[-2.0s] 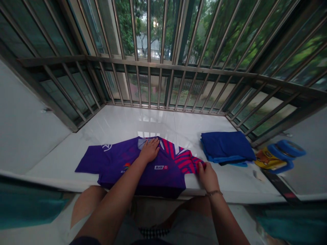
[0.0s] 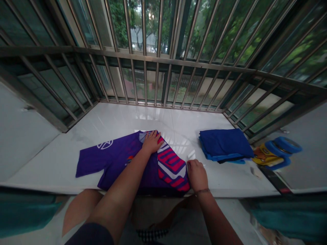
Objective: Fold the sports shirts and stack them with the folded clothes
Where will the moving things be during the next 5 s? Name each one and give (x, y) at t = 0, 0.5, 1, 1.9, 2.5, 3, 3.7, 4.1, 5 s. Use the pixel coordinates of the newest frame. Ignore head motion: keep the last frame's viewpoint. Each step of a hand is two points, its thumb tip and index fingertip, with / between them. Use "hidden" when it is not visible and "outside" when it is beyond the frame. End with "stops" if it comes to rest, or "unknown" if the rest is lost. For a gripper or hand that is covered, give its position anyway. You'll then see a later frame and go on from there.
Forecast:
purple sports shirt with pink striped sleeve: (146, 165) (147, 165) (141, 165) (146, 170) (144, 171) (143, 171) (148, 168) (149, 167) (150, 159)
left hand: (163, 141)/(161, 133) (154, 135)/(154, 128) unknown
right hand: (189, 163)/(187, 163) (161, 160)/(164, 149) (160, 160)/(164, 149) (149, 163)/(146, 158) (146, 136)/(148, 136) unknown

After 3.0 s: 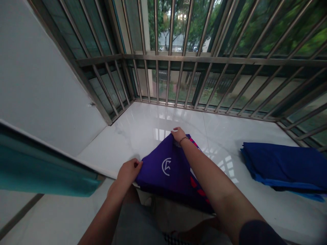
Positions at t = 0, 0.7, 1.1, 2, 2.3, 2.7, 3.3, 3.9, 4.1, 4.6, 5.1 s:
purple sports shirt with pink striped sleeve: (173, 174) (178, 172) (178, 170) (181, 163) (183, 173) (177, 174) (180, 173) stops
left hand: (142, 162)/(140, 167) (167, 147)/(168, 142) (170, 134)/(167, 134) (174, 123)/(173, 122) (164, 161)/(168, 158) (197, 178)/(199, 173) (199, 159)/(200, 160) (199, 169)/(201, 156) (193, 173)/(200, 169) (173, 172)/(177, 164) (168, 150)/(165, 140)

